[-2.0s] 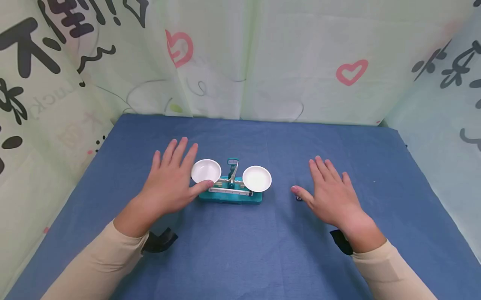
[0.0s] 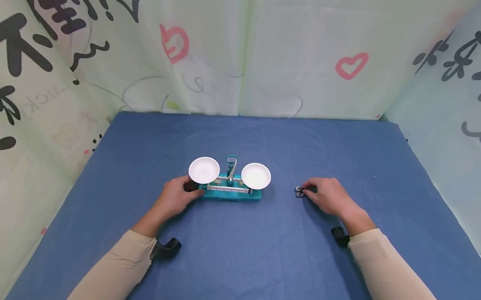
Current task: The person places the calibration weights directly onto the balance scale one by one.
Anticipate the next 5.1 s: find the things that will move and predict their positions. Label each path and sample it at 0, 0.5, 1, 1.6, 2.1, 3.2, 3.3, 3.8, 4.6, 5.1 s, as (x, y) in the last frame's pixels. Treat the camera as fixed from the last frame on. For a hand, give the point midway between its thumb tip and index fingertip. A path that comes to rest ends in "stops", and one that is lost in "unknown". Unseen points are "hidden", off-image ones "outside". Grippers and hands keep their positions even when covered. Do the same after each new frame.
small metal calibration weight: (303, 190) (303, 184) (268, 171) (250, 173) stops
small metal calibration weight: (298, 189) (298, 189) (298, 189) (298, 189) (298, 189) (298, 189) (298, 189) (297, 188) (296, 178) (284, 173)
right hand: (308, 189) (309, 182) (276, 171) (256, 173) (268, 167) (303, 185) (303, 185) (302, 185) (302, 176) (291, 172)

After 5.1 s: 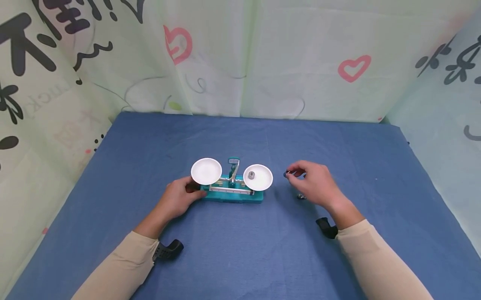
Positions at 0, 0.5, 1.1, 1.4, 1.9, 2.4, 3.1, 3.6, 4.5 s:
small metal calibration weight: (286, 175) (267, 171) (257, 172) stops
small metal calibration weight: (300, 197) (300, 197) (300, 197) (300, 197) (300, 197) (300, 197) (299, 197) (299, 196) (277, 181)
right hand: (293, 174) (275, 170) (263, 172) (262, 172) (274, 169) (302, 184) (305, 195) (304, 196) (283, 181)

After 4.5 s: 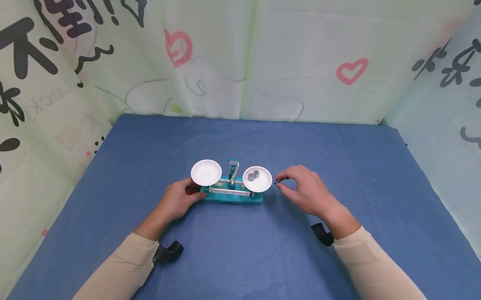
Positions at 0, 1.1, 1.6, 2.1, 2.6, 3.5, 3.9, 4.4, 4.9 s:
small metal calibration weight: (277, 182) (252, 180) stops
small metal calibration weight: hidden hidden hidden hidden (304, 199) (303, 196) (290, 187) (267, 177) (259, 177)
right hand: (282, 182) (261, 181) (273, 176) (302, 185) (308, 194) (306, 195) (295, 187) (274, 177) (267, 178)

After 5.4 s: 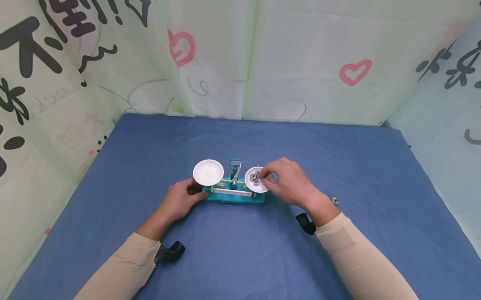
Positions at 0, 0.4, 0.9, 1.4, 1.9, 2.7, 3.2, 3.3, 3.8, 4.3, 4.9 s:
teal balance scale with white pans: (234, 186) (234, 186) (234, 186) (234, 186) (234, 186) (244, 185) stops
larger metal calibration weight: (335, 201) (335, 201) (335, 201) (334, 201) (334, 201) (334, 201) (327, 192) (324, 190) (306, 171) (259, 154) (223, 162)
left hand: (213, 189) (213, 189) (214, 189) (214, 191) (215, 192) (225, 189) stops
right hand: (268, 179) (268, 179) (290, 178) (324, 186) (336, 198) (338, 201) (332, 193) (329, 190) (311, 172) (267, 155) (229, 163)

